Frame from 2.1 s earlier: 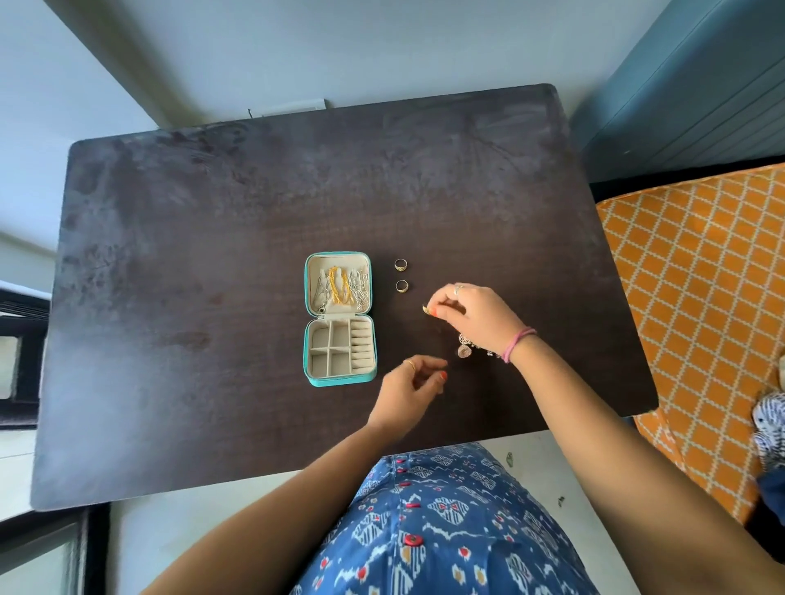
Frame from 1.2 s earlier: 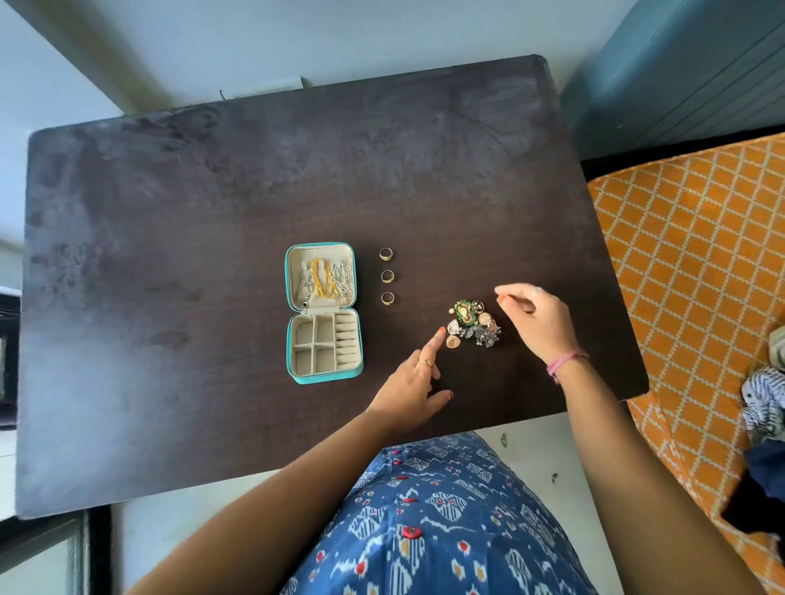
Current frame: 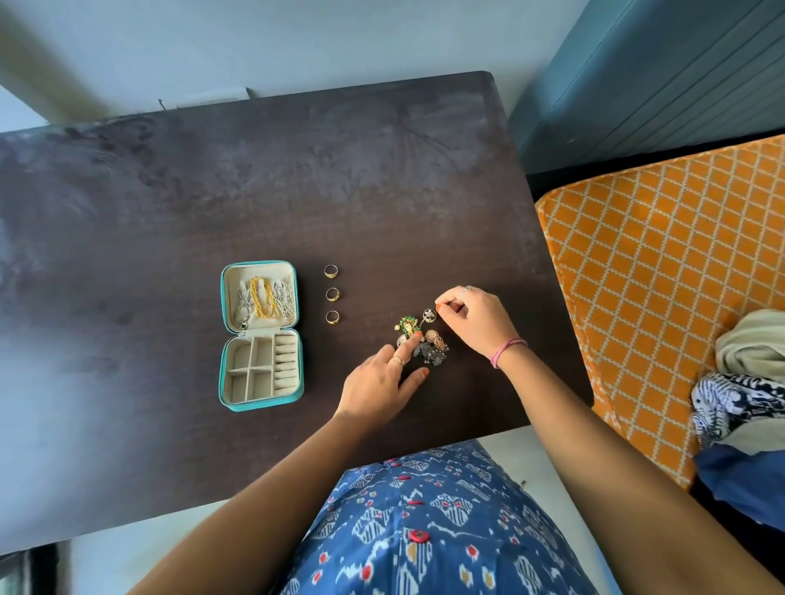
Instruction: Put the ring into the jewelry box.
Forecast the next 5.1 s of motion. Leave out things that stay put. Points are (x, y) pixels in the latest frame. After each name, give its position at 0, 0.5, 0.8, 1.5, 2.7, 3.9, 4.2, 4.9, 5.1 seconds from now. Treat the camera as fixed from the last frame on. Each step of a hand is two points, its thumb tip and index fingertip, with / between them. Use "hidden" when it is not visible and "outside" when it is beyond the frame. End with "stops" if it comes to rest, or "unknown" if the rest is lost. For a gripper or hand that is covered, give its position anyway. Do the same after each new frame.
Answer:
gold ring: (428, 315) (427, 314) (429, 313) (430, 312) (341, 329) (339, 339) stops
green and gold earring: (407, 325) hidden hidden hidden hidden (409, 327) (405, 327) (427, 299) (428, 300)
left hand: (423, 362)/(413, 321) (413, 318)/(408, 309) (425, 313)/(420, 310) (413, 324)/(407, 323) (362, 422)/(374, 404) (372, 398)/(384, 396) (326, 358)/(331, 344) (271, 416)/(248, 325) (278, 407)/(249, 327)
right hand: (443, 305)/(438, 303) (434, 321)/(425, 305) (432, 323)/(427, 310) (434, 303)/(433, 299) (343, 318)/(349, 329) (418, 371)/(400, 351) (409, 359)/(394, 337) (376, 329)/(373, 312) (340, 354)/(338, 329)

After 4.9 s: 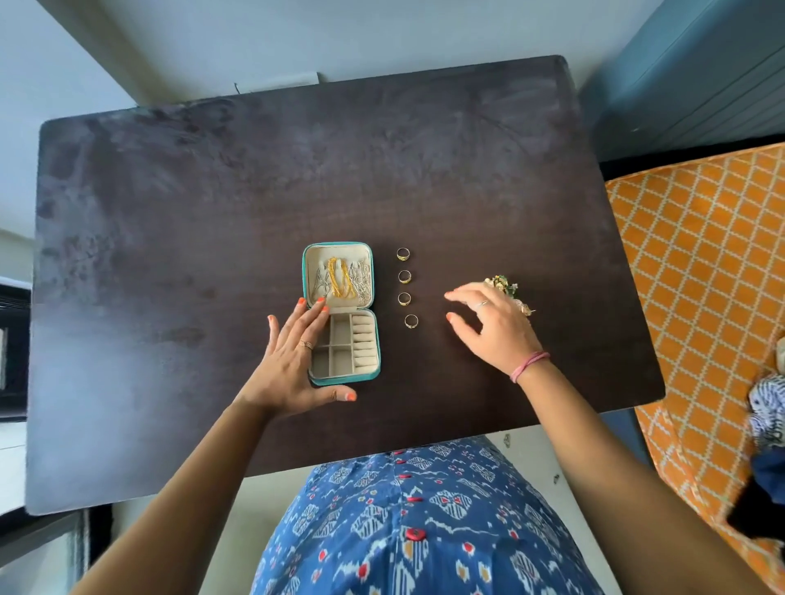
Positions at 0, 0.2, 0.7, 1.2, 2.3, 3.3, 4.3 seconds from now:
gold ring: (404, 298) (404, 298) (404, 298) (404, 298) (398, 302) (360, 325) (359, 323)
gold ring: (411, 321) (411, 321) (405, 320) (353, 312) stops
left hand: (355, 390)/(329, 303) (360, 383)/(328, 305) (354, 373)/(322, 303) (353, 370)/(321, 304) stops
right hand: (453, 312)/(449, 296) (415, 335)/(412, 311) (409, 326)/(405, 317) (358, 314)/(354, 307) (395, 308)/(398, 292) (368, 333)/(360, 321) (403, 273)/(401, 268)

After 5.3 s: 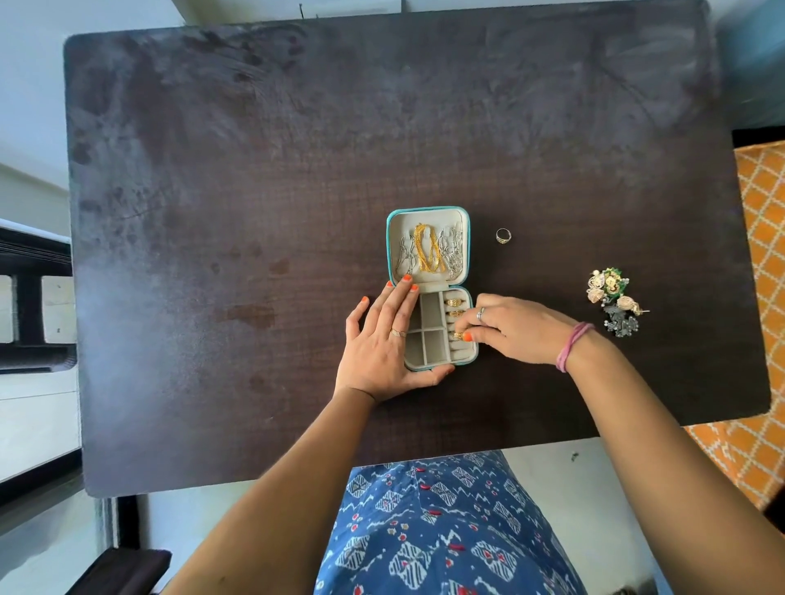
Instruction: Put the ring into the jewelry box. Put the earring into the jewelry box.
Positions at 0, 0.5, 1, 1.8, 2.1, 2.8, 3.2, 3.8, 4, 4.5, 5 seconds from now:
gold ring: (503, 236) (503, 236) (502, 230) (455, 345) (454, 343) (462, 335) stops
left hand: (449, 361)/(409, 286) (449, 362)/(409, 286) (449, 361)/(409, 286) (450, 362)/(409, 285) (450, 362)/(409, 285) (450, 363)/(409, 286) (449, 364)/(406, 282) (438, 321)/(390, 265) (415, 287)/(375, 260) (442, 230)/(413, 202) (616, 253)/(622, 250)
right hand: (462, 327)/(448, 326) (464, 331)/(466, 327) (498, 234)/(498, 220) (460, 348)/(452, 339) (456, 347)/(451, 338) (473, 339)/(477, 329) (476, 337)/(481, 325) (483, 324)/(480, 322) (486, 321)/(481, 324) (558, 326)/(550, 321) (672, 318)/(661, 306)

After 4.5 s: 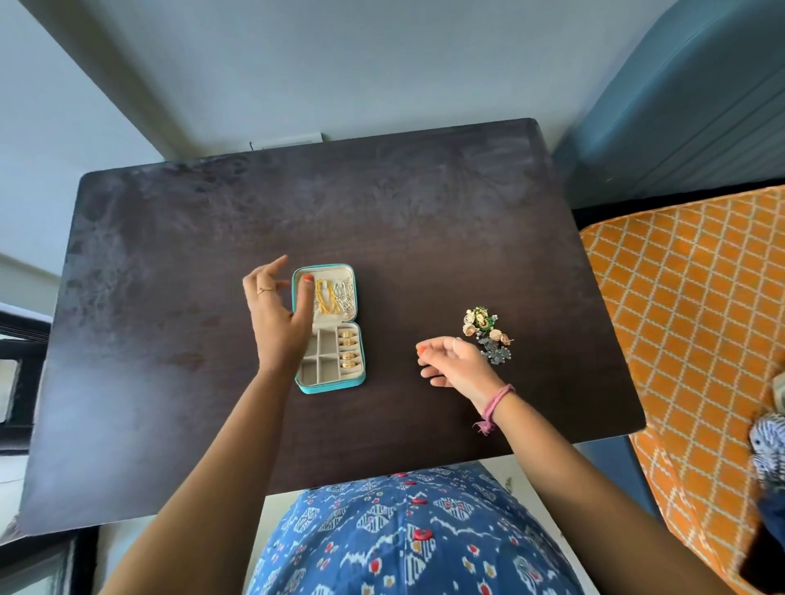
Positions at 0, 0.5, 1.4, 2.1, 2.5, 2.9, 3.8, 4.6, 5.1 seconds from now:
peach drop earring: (469, 324) (469, 324) (472, 315) (429, 261) (387, 247) (380, 243) (382, 303) stops
peach drop earring: (499, 336) (499, 336) (515, 323) (500, 273) (454, 252) (425, 253) (400, 299) stops
left hand: (305, 277)/(286, 259) (453, 289)/(458, 286) (469, 315)/(468, 308) (422, 258)/(432, 247) (382, 230)/(396, 222) (361, 255)/(389, 224) (385, 299)/(387, 291) (372, 292)/(381, 293) (380, 266)/(387, 264)
right hand: (422, 351)/(417, 349) (529, 343)/(518, 334) (531, 317)/(519, 319) (505, 265)/(505, 245) (467, 242)/(453, 228) (445, 231)/(421, 233) (401, 295)/(396, 285) (398, 295)/(393, 285) (461, 283)/(453, 273)

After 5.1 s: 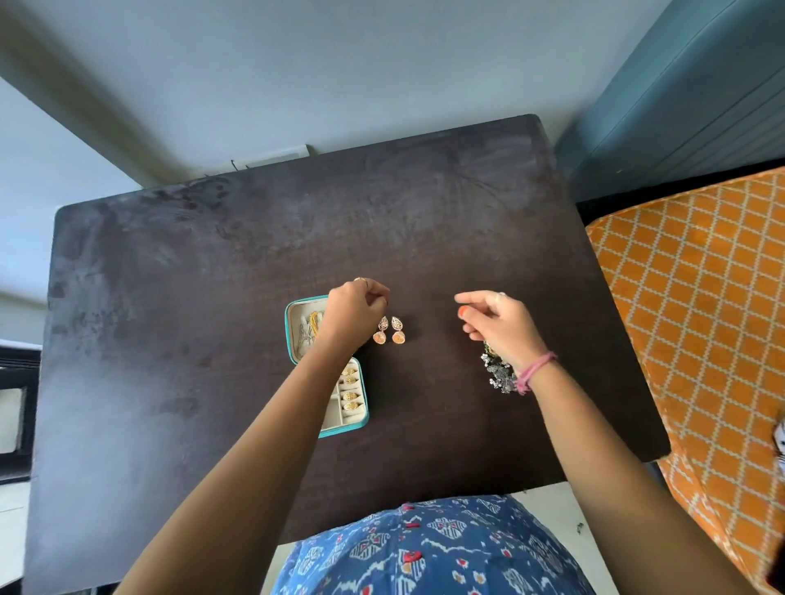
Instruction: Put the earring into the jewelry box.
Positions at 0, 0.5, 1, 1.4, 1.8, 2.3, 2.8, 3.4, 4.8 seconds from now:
green and gold earring: (491, 342) (491, 342) (495, 335) (510, 315) (525, 315) (519, 313) (514, 298) (529, 308) (513, 290)
green and gold earring: hidden (496, 352) (488, 348) (495, 347) (492, 346) (494, 343) (482, 340) (484, 328) (464, 307)
left hand: (378, 297)/(386, 293) (463, 360)/(464, 341) (491, 354)/(485, 339) (492, 356)/(483, 355) (492, 351)/(490, 347) (495, 345)/(495, 340) (494, 351)/(486, 329) (487, 327)/(490, 313) (464, 315)/(472, 296)
right hand: (466, 310)/(457, 300) (526, 345)/(521, 336) (493, 330)/(489, 329) (520, 306)/(512, 309) (541, 312)/(538, 311) (517, 318)/(516, 305) (513, 299)/(509, 287) (529, 310)/(520, 303) (519, 283)/(505, 269)

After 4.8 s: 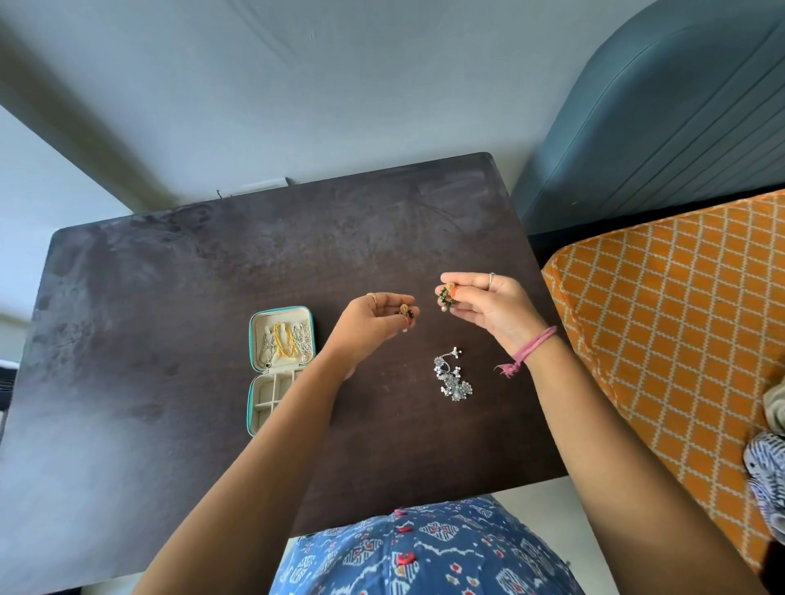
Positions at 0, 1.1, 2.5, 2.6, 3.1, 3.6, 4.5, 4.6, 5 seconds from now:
green and gold earring: (445, 296) (402, 311) stops
green and gold earring: (407, 314) (392, 318) stops
silver dangling earring: (445, 358) (445, 358) (445, 358) (445, 358) (442, 363) (450, 337) (435, 338) (430, 339) (421, 342)
left hand: (406, 321)/(414, 304) (392, 326)/(392, 314) (431, 395)/(425, 381) (430, 398)/(425, 383) (425, 395)/(425, 381) (454, 344)/(454, 316) (442, 339)/(440, 334) (438, 343)/(439, 332) (424, 351)/(431, 335)
right hand: (453, 291)/(442, 279) (405, 313)/(398, 307) (490, 367)/(482, 359) (478, 365)/(473, 358) (445, 342)/(439, 350) (464, 323)/(457, 325) (476, 369)/(465, 361) (471, 370)/(458, 360) (474, 358)/(471, 358)

